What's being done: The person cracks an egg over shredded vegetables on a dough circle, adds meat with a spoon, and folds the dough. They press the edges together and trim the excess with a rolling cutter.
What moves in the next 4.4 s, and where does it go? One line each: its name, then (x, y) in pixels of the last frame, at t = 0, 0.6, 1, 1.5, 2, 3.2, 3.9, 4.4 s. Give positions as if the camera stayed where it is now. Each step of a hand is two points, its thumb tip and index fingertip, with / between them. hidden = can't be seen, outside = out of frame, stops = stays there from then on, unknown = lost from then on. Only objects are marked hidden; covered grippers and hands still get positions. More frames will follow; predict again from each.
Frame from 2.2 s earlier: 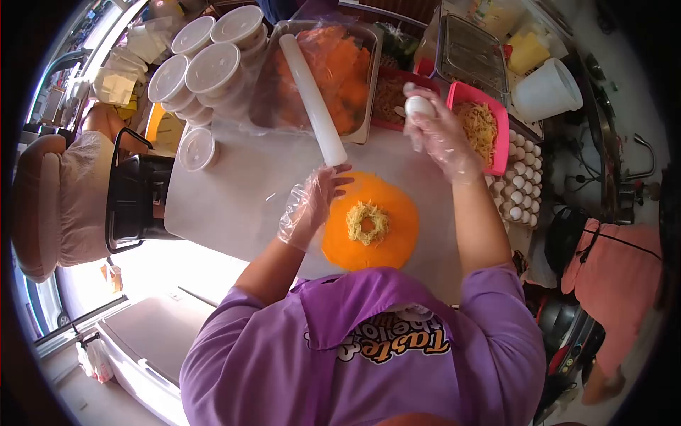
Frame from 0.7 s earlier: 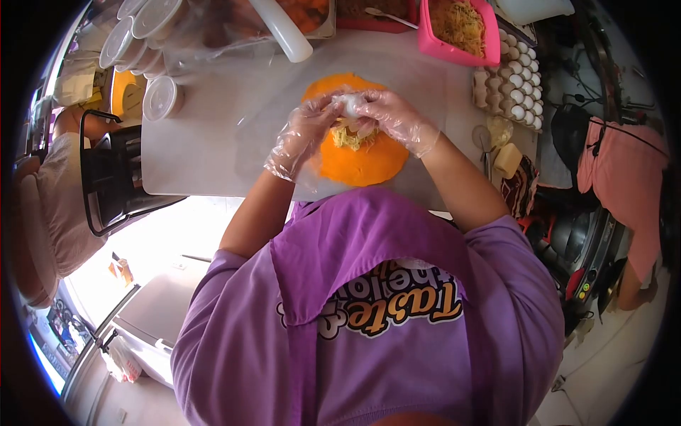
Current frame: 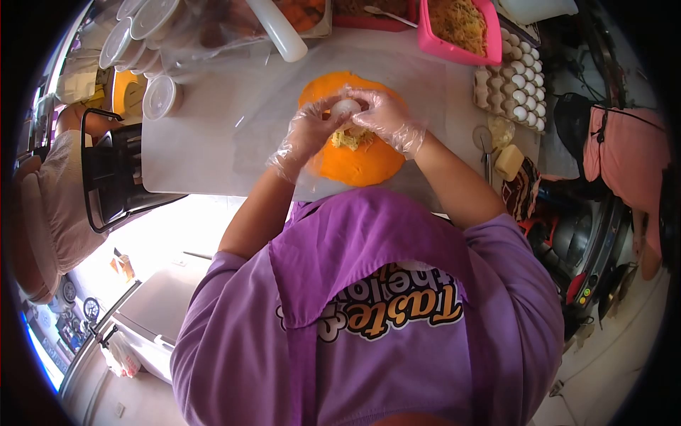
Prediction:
left hand: (348, 115)/(344, 103) (351, 121)/(352, 106) (352, 126)/(352, 117) (347, 121)/(346, 106) (341, 113)/(343, 107) (344, 115)/(350, 109) (342, 119)/(349, 114) (335, 120)/(339, 108)

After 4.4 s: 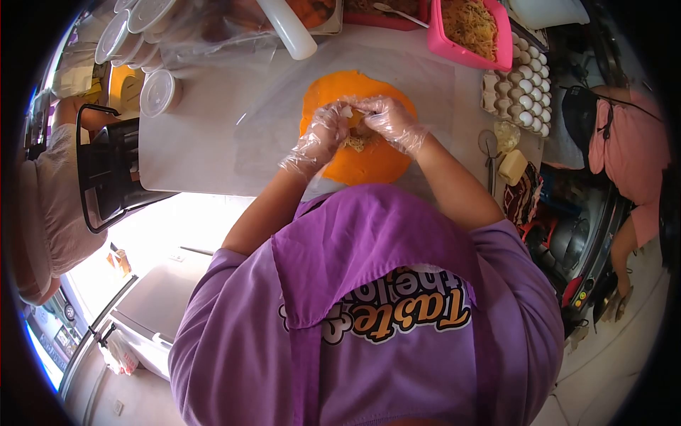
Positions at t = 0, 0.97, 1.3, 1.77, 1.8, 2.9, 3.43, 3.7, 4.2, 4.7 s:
white egg: (347, 112) (346, 115) (340, 116) (331, 125) (331, 125) (348, 128) (338, 145) (326, 146) (330, 149) (333, 150)
left hand: (342, 118)/(345, 105) (343, 124)/(346, 106) (335, 124)/(340, 111) (327, 130)/(334, 120) (328, 131)/(334, 120) (342, 130)/(349, 120) (328, 145)/(337, 137) (320, 146)/(329, 138) (314, 148)/(322, 138) (323, 153)/(331, 140)
right hand: (364, 119)/(348, 103) (373, 116)/(361, 104) (380, 105)/(368, 97) (356, 102)/(365, 112) (357, 106)/(368, 115) (359, 125)/(345, 106) (376, 126)/(374, 102) (387, 118)/(379, 110) (370, 115)/(351, 107) (382, 129)/(368, 120)

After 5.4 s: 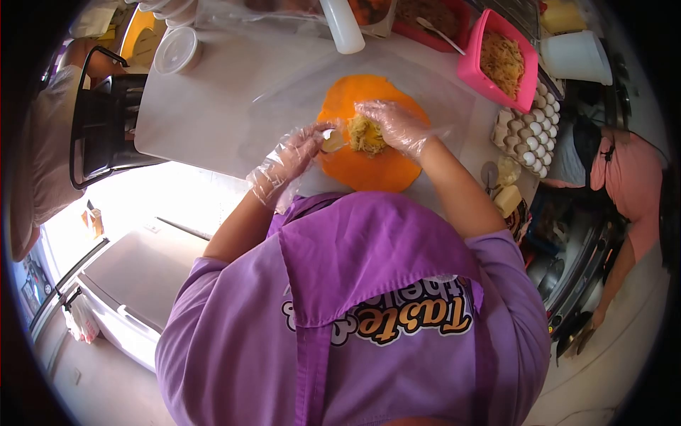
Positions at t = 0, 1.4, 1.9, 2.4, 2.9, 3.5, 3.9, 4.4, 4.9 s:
white egg: (332, 140) (321, 151) (328, 151) stops
pinch of shredded vegetables: hidden hidden hidden hidden (503, 76) (401, 149) (391, 149) (379, 153) hidden
right hand: (369, 108)/(362, 107) (389, 168)/(382, 159) (401, 156)/(391, 149) (493, 81)/(483, 69) (502, 67)/(502, 64) (402, 142)/(404, 143) (402, 143)/(397, 140) (388, 159)/(388, 156) (377, 159)/(399, 129)

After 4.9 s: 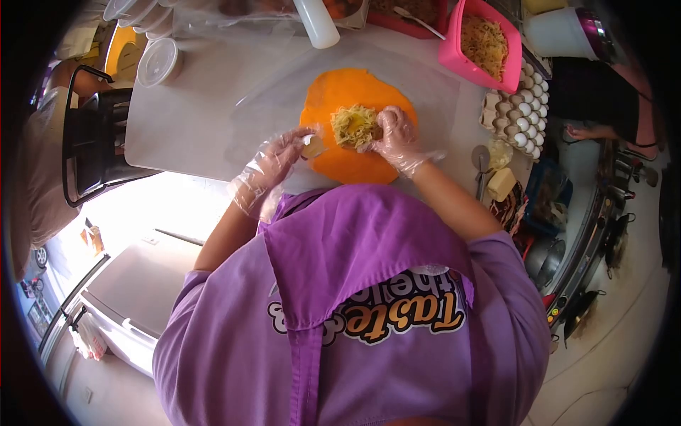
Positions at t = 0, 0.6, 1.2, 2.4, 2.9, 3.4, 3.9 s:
white egg: (312, 146) (298, 153) (200, 202) hidden hidden hidden hidden
left hand: (302, 145)/(312, 133) (285, 152)/(294, 142) (194, 208)/(199, 193) (262, 157)/(275, 155) (252, 209)/(249, 197) (276, 225)/(275, 224) (309, 173)/(309, 165)
right hand: (364, 152)/(384, 120) (388, 134)/(403, 118) (401, 121)/(395, 112) (406, 144)/(410, 124) (422, 114)/(422, 104) (406, 114)/(406, 116) (393, 122)/(391, 122)

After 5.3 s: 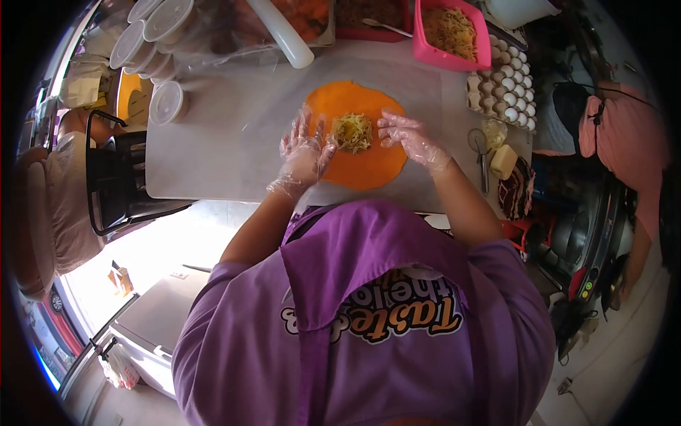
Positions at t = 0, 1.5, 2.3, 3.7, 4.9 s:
white plastic spoon: (385, 27) (385, 27) (385, 27) hidden (357, 10)
left hand: (332, 147)/(321, 118) (315, 128)/(300, 108) (273, 169)/(257, 147) stops
right hand: (390, 132)/(384, 113) (518, 181)/(524, 184) (517, 161)/(522, 151) (404, 25)/(400, 20) (374, 17)/(373, 18)

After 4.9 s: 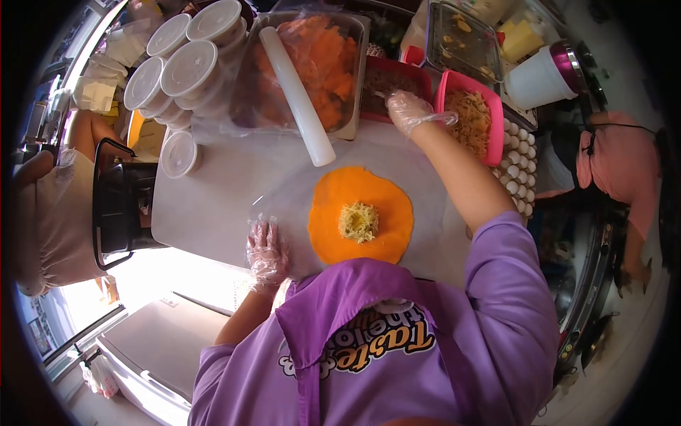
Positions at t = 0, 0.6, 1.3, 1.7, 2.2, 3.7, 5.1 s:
white plastic spoon: (383, 95) (390, 89) (392, 101) (402, 96) (383, 205) (388, 102) (370, 217)
spoonful of ground meat: hidden hidden hidden (390, 85) (369, 197) (362, 225) (362, 225)
right hand: (398, 104)/(396, 102) (404, 96)/(401, 94) (399, 103)/(393, 103) (411, 101)/(403, 101) (396, 211)/(388, 206) (385, 109)/(387, 104) (387, 234)/(378, 219)

